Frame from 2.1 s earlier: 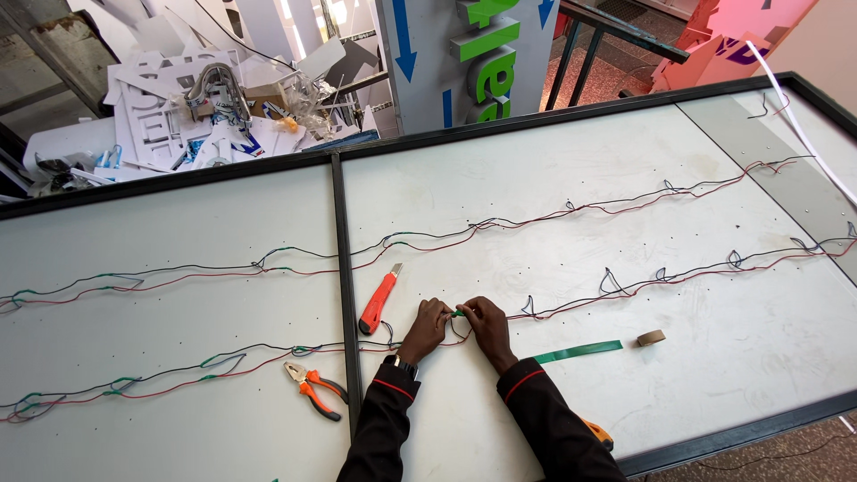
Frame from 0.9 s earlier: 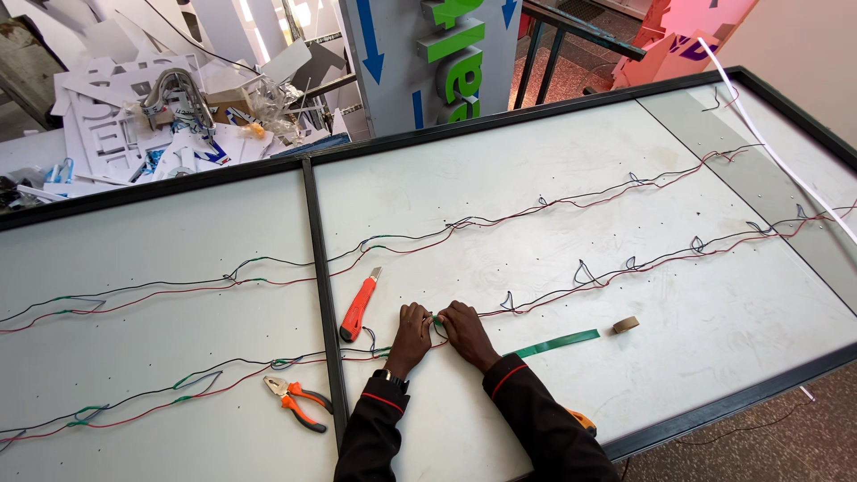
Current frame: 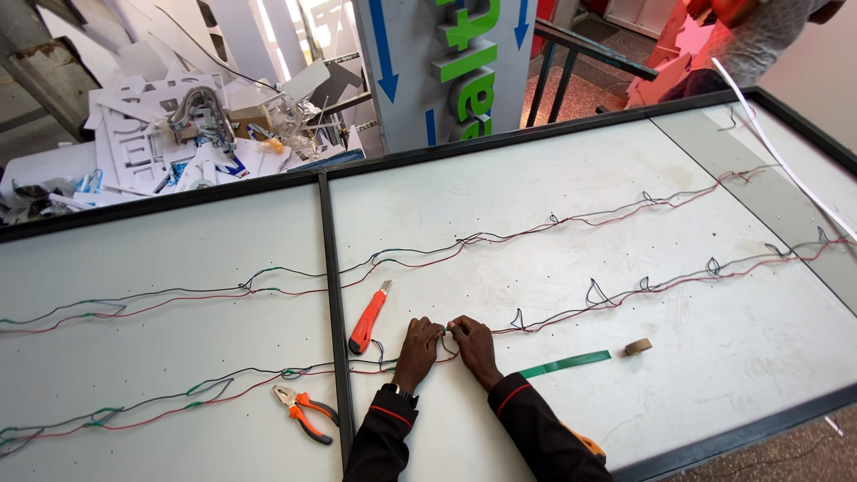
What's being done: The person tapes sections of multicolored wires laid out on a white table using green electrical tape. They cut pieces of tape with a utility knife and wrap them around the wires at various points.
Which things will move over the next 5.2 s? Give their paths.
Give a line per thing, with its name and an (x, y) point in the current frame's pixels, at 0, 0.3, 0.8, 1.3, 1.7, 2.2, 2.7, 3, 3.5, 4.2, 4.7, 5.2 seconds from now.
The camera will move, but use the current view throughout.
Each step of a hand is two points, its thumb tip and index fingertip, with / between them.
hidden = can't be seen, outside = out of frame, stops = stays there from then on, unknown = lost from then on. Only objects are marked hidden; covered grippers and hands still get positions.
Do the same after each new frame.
yellow utility knife: (588, 443) (588, 443) (588, 443) (588, 443) (588, 443) (588, 443) (554, 416) (555, 407) (556, 403) (553, 402) (552, 403) (546, 398)
left hand: (447, 328)/(450, 337) (450, 331)/(450, 342) (451, 328)/(450, 337) (450, 331)/(447, 336) (450, 327)/(447, 334) (438, 339)/(440, 326) (511, 377)/(516, 373) (512, 377)/(520, 368) (513, 379)/(520, 373) (511, 380)/(513, 373) (518, 380)/(519, 372) (521, 372)/(524, 374)
right hand: (444, 319)/(443, 330) (455, 318)/(454, 313) (443, 328)/(444, 346) (440, 331)/(438, 335) (457, 322)/(453, 317) (443, 407)/(441, 401) (537, 419)/(546, 401) (542, 419)/(549, 410) (542, 417)/(550, 404) (541, 416)/(550, 401) (540, 414)/(549, 401) (539, 388)/(549, 368)

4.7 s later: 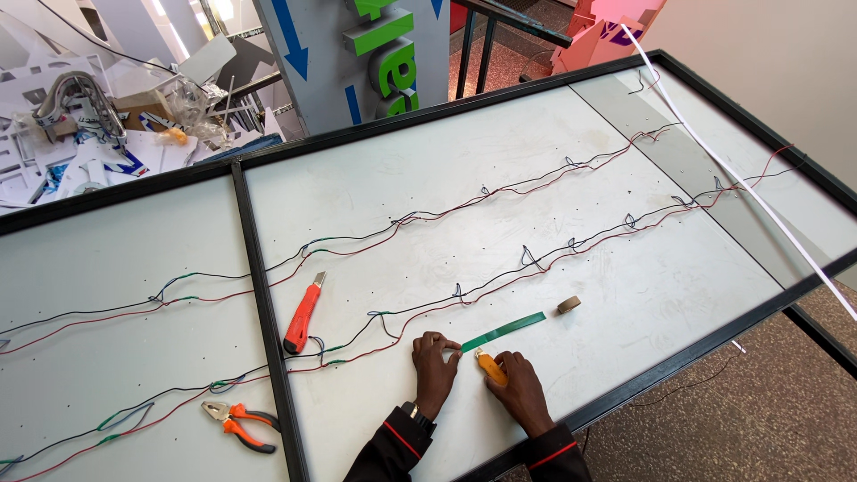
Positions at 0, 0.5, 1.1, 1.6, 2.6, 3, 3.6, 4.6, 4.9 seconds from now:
yellow utility knife: (494, 372) (489, 368) (508, 386) stops
short green tape piece: hidden (471, 335) (427, 391) (436, 352) (402, 308) (400, 303) (391, 311) stops
left hand: (462, 355)/(462, 346) (464, 347)/(467, 348) (409, 395)/(418, 395) (401, 353)/(397, 339) (391, 319)/(396, 311) (388, 315)/(392, 315) (388, 316)/(391, 313) stops
right hand: (487, 383)/(494, 369) (483, 359)/(491, 338) (433, 375)/(417, 408) (438, 348)/(432, 361) (400, 304)/(395, 309) (397, 295)/(394, 305) (389, 309)/(385, 311) stops

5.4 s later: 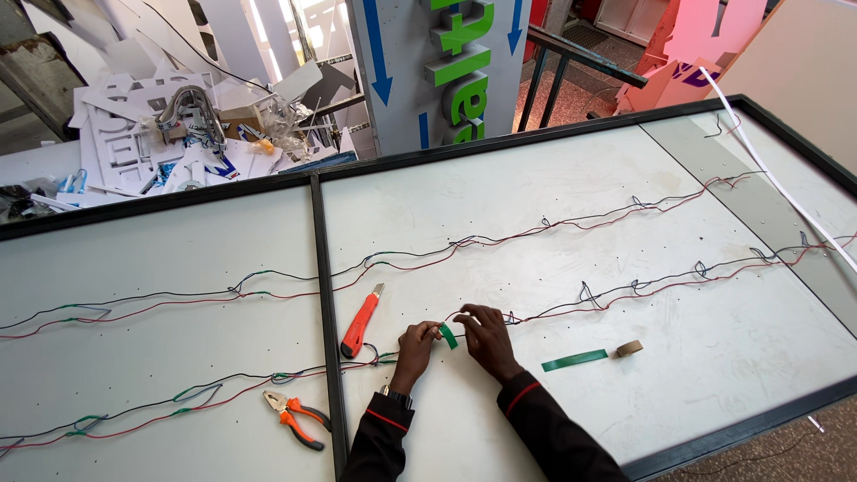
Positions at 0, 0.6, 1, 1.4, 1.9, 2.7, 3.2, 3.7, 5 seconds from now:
short green tape piece: (449, 336) (459, 335) (448, 322) (450, 318) (451, 331) (447, 326) (450, 330) stops
right hand: (461, 322)/(448, 319) (446, 332)/(443, 330) (434, 324)/(443, 329) (442, 333)/(456, 333) (468, 331)/(445, 329) (436, 321)/(443, 333) (437, 326)/(447, 321) (447, 333)/(438, 332) (448, 312)/(442, 310)

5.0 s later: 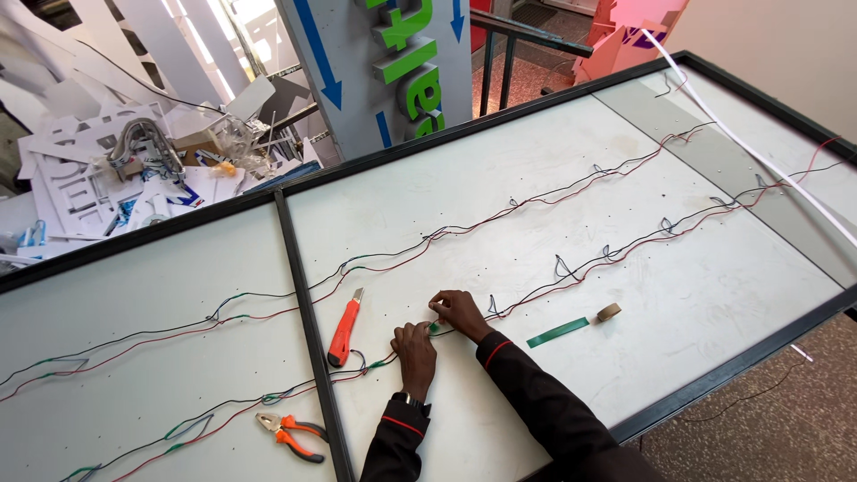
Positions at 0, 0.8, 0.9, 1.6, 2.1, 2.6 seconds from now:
right hand: (425, 308)/(419, 306) (424, 323)/(428, 326) (422, 320)/(423, 323) (422, 315)/(422, 304) (427, 334)/(431, 335) (422, 327)/(428, 331)

